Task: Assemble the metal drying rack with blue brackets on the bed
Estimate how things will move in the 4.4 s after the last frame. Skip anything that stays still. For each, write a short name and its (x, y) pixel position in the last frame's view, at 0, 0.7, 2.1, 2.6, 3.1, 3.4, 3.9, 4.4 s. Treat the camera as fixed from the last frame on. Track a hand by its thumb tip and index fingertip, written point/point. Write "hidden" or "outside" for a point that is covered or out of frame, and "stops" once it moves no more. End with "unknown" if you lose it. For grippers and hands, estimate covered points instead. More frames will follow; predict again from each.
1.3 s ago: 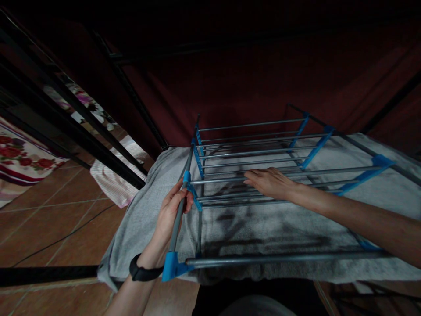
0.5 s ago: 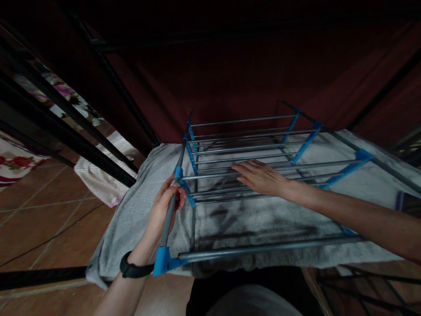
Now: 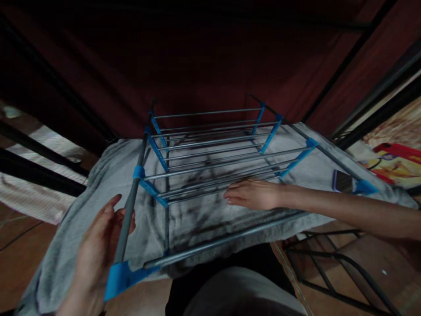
metal drying rack with blue brackets: (220, 167) (221, 175) (237, 163) (239, 163) (228, 175) (223, 175) stops
gray metal rod: (257, 228) (270, 225) (268, 226) (266, 226) (262, 233) (266, 229) stops
right hand: (228, 203)/(226, 204) (243, 245)/(239, 245) (235, 255)/(233, 237) (234, 263)/(233, 241) (237, 257)/(237, 243) (238, 249)/(233, 241) (239, 247)/(233, 241) (240, 245)/(235, 243)

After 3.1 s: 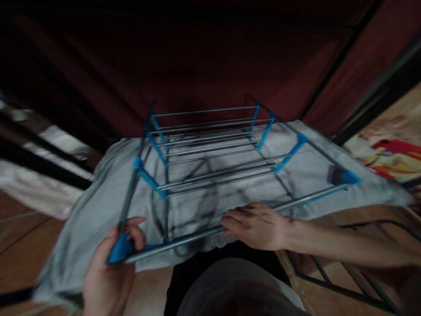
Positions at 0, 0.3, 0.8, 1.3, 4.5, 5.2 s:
metal drying rack with blue brackets: (217, 167) (212, 166) (214, 167) (213, 166) (221, 155) (221, 156)
gray metal rod: (227, 173) (227, 173) (227, 173) (227, 173) (224, 160) (219, 173)
gray metal rod: (250, 219) (256, 215) (256, 214) (257, 213) (252, 217) (252, 217)
right hand: (224, 238)/(226, 228) (226, 232)/(222, 226) (226, 230)/(222, 226) (228, 229)/(224, 228) (207, 169)/(209, 162) (212, 179)/(214, 173)

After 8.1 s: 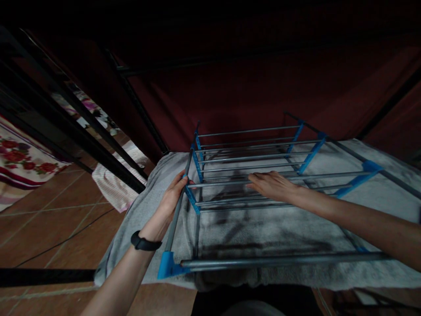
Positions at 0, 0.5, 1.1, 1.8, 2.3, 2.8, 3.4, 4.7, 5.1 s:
left hand: (189, 176)/(188, 171) (188, 177)/(188, 172) (188, 177)/(189, 173) (179, 179)/(188, 180) (196, 202)/(194, 192) (197, 202)/(195, 195) stops
right hand: (249, 186)/(252, 185) (251, 187)/(247, 181) (253, 185)/(250, 185) (248, 205)/(239, 198) (247, 199)/(246, 202) (247, 200)/(245, 202) (248, 197)/(241, 199) (245, 197)/(239, 194) (245, 197)/(239, 195)

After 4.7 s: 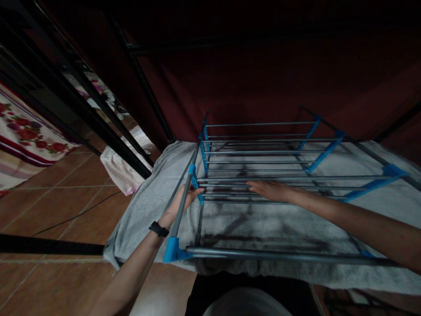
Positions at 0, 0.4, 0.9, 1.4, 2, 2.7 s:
gray metal rod: (287, 179) (287, 179) (287, 179) (287, 183) (279, 184) (284, 176)
left hand: (205, 190)/(202, 186) (204, 190)/(200, 187) (204, 190)/(200, 186) (203, 190)/(201, 185) (204, 188)/(198, 185) (199, 178)/(193, 162)
right hand: (251, 191)/(245, 188) (251, 191)/(245, 189) (251, 192)/(244, 187) (254, 204)/(238, 195) (261, 184)/(254, 182) (270, 181)/(251, 175)

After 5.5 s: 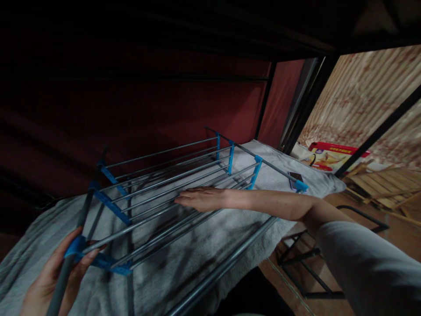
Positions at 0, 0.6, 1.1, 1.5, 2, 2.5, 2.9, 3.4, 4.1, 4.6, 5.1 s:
metal drying rack with blue brackets: (189, 197) (183, 205) (186, 204) (190, 201) stops
left hand: (97, 251)/(81, 229) (101, 251)/(82, 231) (95, 278)/(59, 258) (106, 285)/(93, 267) (115, 272)/(107, 258) (116, 261)/(114, 252) (115, 260)/(116, 254) (117, 259)/(115, 256) (117, 260)/(115, 258) (118, 259)/(116, 257) (118, 259)/(118, 253)
right hand: (190, 203)/(176, 206) (194, 204)/(176, 204) (204, 225)/(187, 227) (199, 218)/(193, 218) (197, 217)/(197, 218) (193, 217)/(197, 216) (193, 216)/(197, 216) (193, 217)/(197, 217) (192, 217)/(198, 217) (190, 218)/(196, 217) (197, 223)/(185, 215)

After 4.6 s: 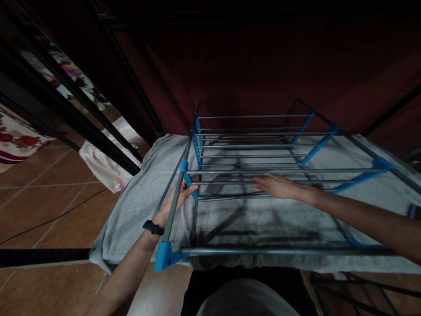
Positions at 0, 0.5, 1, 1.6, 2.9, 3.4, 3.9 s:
metal drying rack with blue brackets: (261, 172) (264, 171) (265, 171) (266, 181) (274, 168) (272, 169) (266, 178)
gray metal rod: (296, 251) (296, 251) (309, 254) (312, 253) (301, 246) (299, 245) (304, 249)
left hand: (198, 186)/(195, 184) (199, 186)/(198, 182) (192, 190)/(189, 180) (175, 232)/(183, 216) unknown
right hand: (254, 187)/(257, 189) (262, 195)/(251, 182) (290, 264)/(269, 242) (292, 270)/(279, 263) (270, 263)/(274, 248) (271, 259)/(273, 247) (280, 260)/(274, 248)

